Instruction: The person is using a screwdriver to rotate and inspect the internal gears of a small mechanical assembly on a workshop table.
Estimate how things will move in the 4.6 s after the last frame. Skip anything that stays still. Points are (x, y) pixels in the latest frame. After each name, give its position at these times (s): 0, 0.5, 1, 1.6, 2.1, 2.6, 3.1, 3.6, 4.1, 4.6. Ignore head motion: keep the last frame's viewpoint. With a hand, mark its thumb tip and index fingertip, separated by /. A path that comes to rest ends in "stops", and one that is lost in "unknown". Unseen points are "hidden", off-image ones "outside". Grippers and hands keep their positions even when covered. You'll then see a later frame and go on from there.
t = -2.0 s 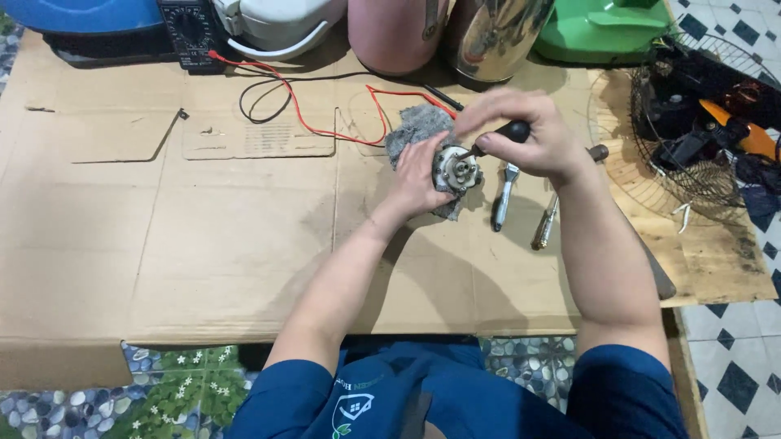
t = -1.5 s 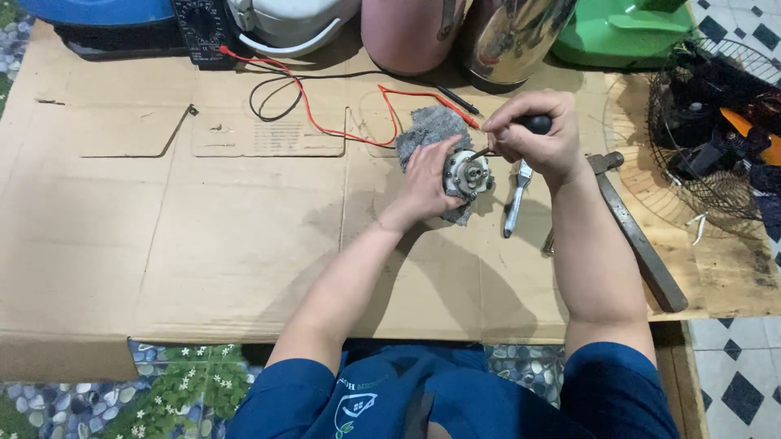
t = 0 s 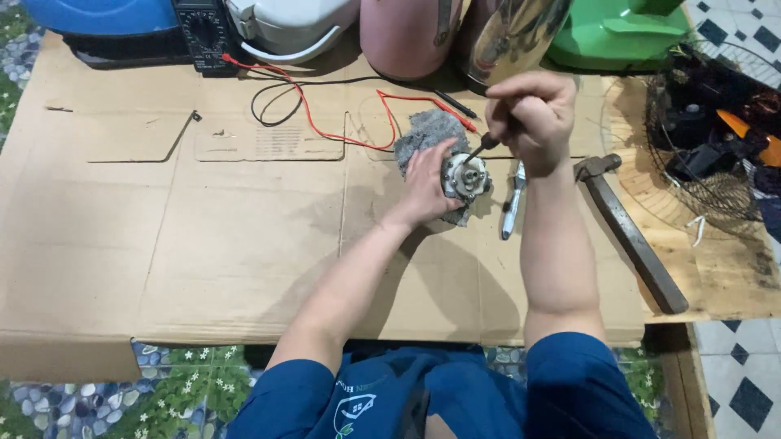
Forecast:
black-handled screwdriver: (494, 137) (497, 149) (524, 156) (512, 169) (491, 163) (498, 180) (465, 174) (464, 172) (496, 177) (511, 189)
right hand: (510, 106)/(488, 98) (485, 152)/(469, 148) (555, 135)/(557, 121) (492, 176)/(483, 180) (465, 163)/(453, 165) (524, 148)/(521, 141) (435, 180)/(423, 184) (430, 179)/(416, 181) (505, 150)/(495, 135) (522, 163)/(515, 157)

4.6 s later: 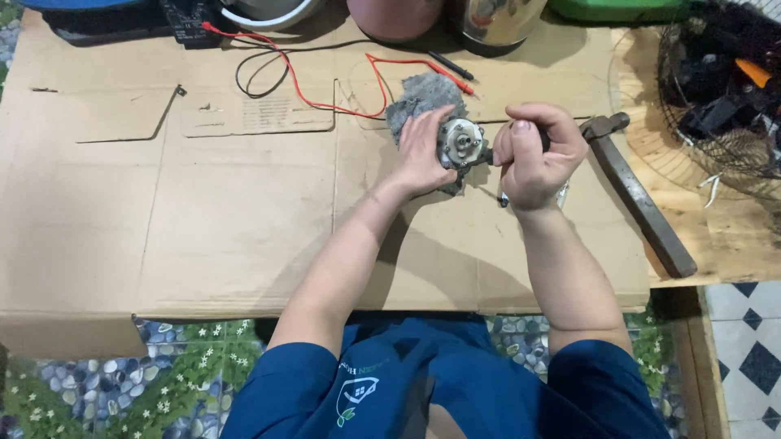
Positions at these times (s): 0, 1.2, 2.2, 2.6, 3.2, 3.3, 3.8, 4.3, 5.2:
black-handled screwdriver: (506, 149) (502, 157) (509, 140) (519, 148) (536, 158) (528, 158) (487, 160) (495, 158) (505, 139)
right hand: (518, 120)/(510, 113) (472, 159)/(467, 163) (489, 132)/(476, 124) (491, 149)/(500, 108) (505, 146)/(505, 131) (502, 143)/(501, 139) (451, 175)/(471, 179) (460, 147)/(469, 156) (484, 119)/(490, 125)

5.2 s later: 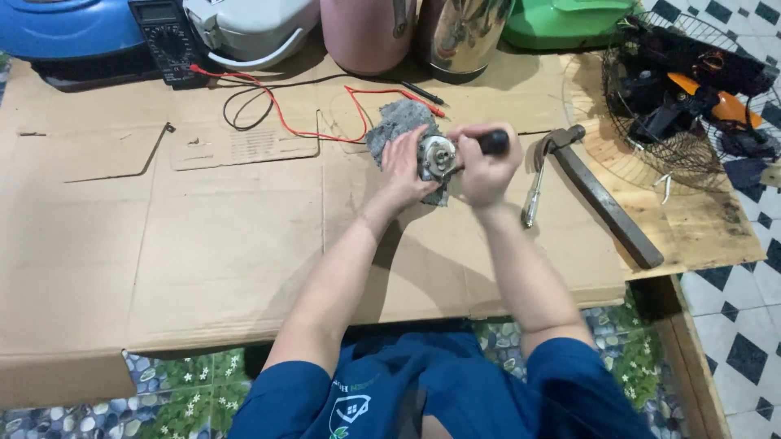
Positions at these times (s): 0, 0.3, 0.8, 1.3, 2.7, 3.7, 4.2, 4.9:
black-handled screwdriver: (481, 149) (467, 141) (508, 131) (492, 130) (496, 127) (461, 108) (459, 111) (459, 97)
right hand: (460, 133)/(466, 137) (439, 138)/(439, 128) (499, 109)/(502, 111) (474, 130)/(485, 137) (530, 100)/(509, 103) (476, 60)/(474, 90) (466, 70)/(464, 95) (477, 47)/(462, 56)

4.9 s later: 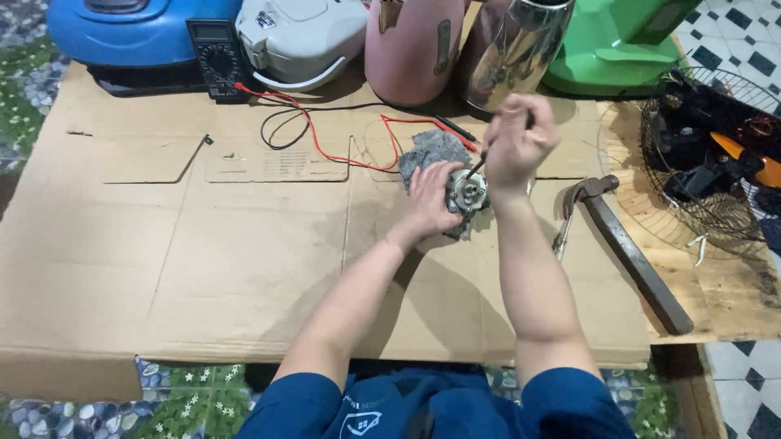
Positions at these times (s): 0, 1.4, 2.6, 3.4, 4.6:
black-handled screwdriver: (495, 146) (484, 184) (454, 197) (508, 190) (489, 190)
left hand: (459, 221)/(460, 165) (462, 220)/(460, 161) (465, 205)/(451, 171) (459, 220)/(459, 165) (465, 213)/(459, 167)
right hand: (521, 102)/(503, 107) (460, 189)/(466, 199) (439, 192)/(422, 177) (478, 191)/(472, 174) (474, 169)/(472, 181)

